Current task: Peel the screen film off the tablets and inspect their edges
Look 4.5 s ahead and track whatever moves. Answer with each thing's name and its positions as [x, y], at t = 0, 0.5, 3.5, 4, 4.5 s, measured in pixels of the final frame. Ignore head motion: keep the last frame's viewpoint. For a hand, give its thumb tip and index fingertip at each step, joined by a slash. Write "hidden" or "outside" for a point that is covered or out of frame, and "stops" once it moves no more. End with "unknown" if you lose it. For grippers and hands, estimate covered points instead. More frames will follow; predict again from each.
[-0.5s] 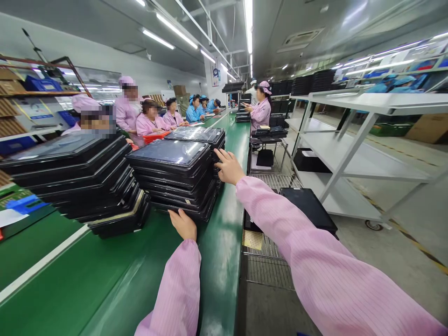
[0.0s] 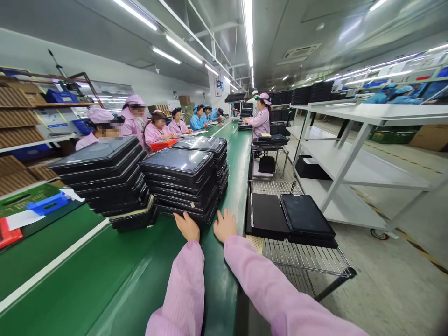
left hand: [183, 212]/[173, 211] [171, 249]/[165, 240] [155, 208]/[164, 203] [157, 203]/[162, 200] [159, 206]/[164, 202]

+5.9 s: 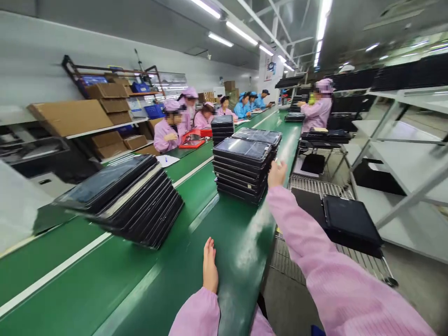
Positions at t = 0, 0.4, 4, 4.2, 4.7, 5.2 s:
left hand: [209, 247]/[210, 239] [176, 297]/[180, 286] unknown

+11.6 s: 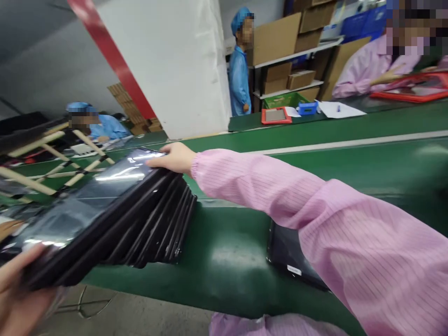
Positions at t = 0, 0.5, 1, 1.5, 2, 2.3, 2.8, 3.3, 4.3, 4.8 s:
black tablet with white label: [87, 205] [179, 185] [239, 235] [242, 231] [240, 237] [240, 237] [240, 237] [241, 236] [244, 251] [248, 246]
black tablet with white label: hidden hidden [123, 206] [123, 206] [121, 206] [96, 206] [298, 220] [311, 242] [301, 246] [303, 245]
right hand: [145, 168]/[157, 156] [216, 149]/[208, 126] [250, 204]/[245, 197] [234, 190]/[234, 188] [147, 167]/[168, 171] [156, 159]/[169, 158] [324, 188]/[323, 185] [320, 203]/[323, 199] [303, 212]/[306, 196] [308, 213]/[312, 198]

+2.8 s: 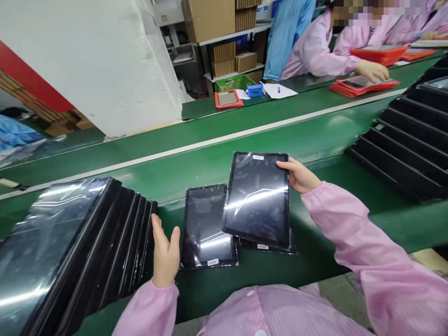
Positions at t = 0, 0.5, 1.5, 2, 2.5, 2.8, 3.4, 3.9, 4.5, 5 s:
black tablet with white label: [208, 226] [210, 228] [216, 242] [219, 235] [222, 228] [224, 228] [224, 225] [223, 224] [223, 223] [218, 226]
black tablet with white label: [258, 198] [271, 212] [264, 219] [266, 217] [262, 214] stops
clear screen film: hidden hidden hidden hidden [222, 227] [224, 228] [227, 228] [237, 221] [238, 223] [220, 232]
left hand: [179, 226]/[154, 215] [193, 230]/[186, 218] [191, 212]/[184, 206] [198, 199]/[193, 192] [200, 210]/[188, 196] [197, 220]/[191, 197] [195, 232]/[191, 199] [193, 227]/[190, 198] [192, 227]/[191, 198] [190, 235]/[187, 200]
right hand: [275, 163]/[274, 160] [274, 177]/[276, 172] [262, 188]/[263, 173] [266, 188]/[268, 172] [223, 189]/[222, 184] [223, 188]/[221, 188] [230, 187]/[233, 187] [224, 182]/[236, 184] [221, 181]/[233, 183] [216, 188]/[207, 185]

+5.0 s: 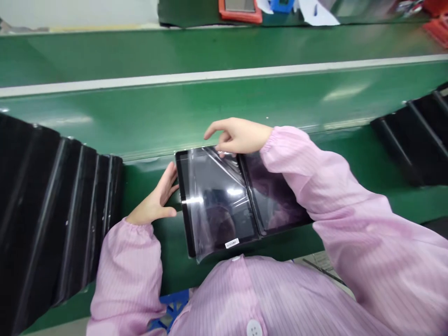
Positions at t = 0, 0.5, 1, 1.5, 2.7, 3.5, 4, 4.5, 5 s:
black tablet with white label: [217, 200] [211, 203] [213, 204] [214, 203] [215, 200] [218, 203] [215, 191] [217, 187] [222, 201]
black tablet with white label: [273, 194] [273, 194] [280, 187] [283, 188] [283, 167] stops
clear screen film: [218, 205] [211, 204] [215, 206] [215, 206] [125, 193] [219, 205] [220, 207] [222, 209] [223, 211]
left hand: [179, 212]/[173, 162] [187, 207]/[170, 165] [186, 207]/[170, 167] [186, 204]/[172, 166] [190, 194]/[174, 161] [197, 210]/[172, 169] [195, 219]/[180, 178] [197, 222]/[179, 177] [199, 212]/[162, 168]
right hand: [219, 149]/[205, 143] [205, 144]/[197, 136] [242, 152]/[241, 140] [248, 152]/[243, 140] [208, 137]/[198, 129] [229, 151]/[217, 145] unknown

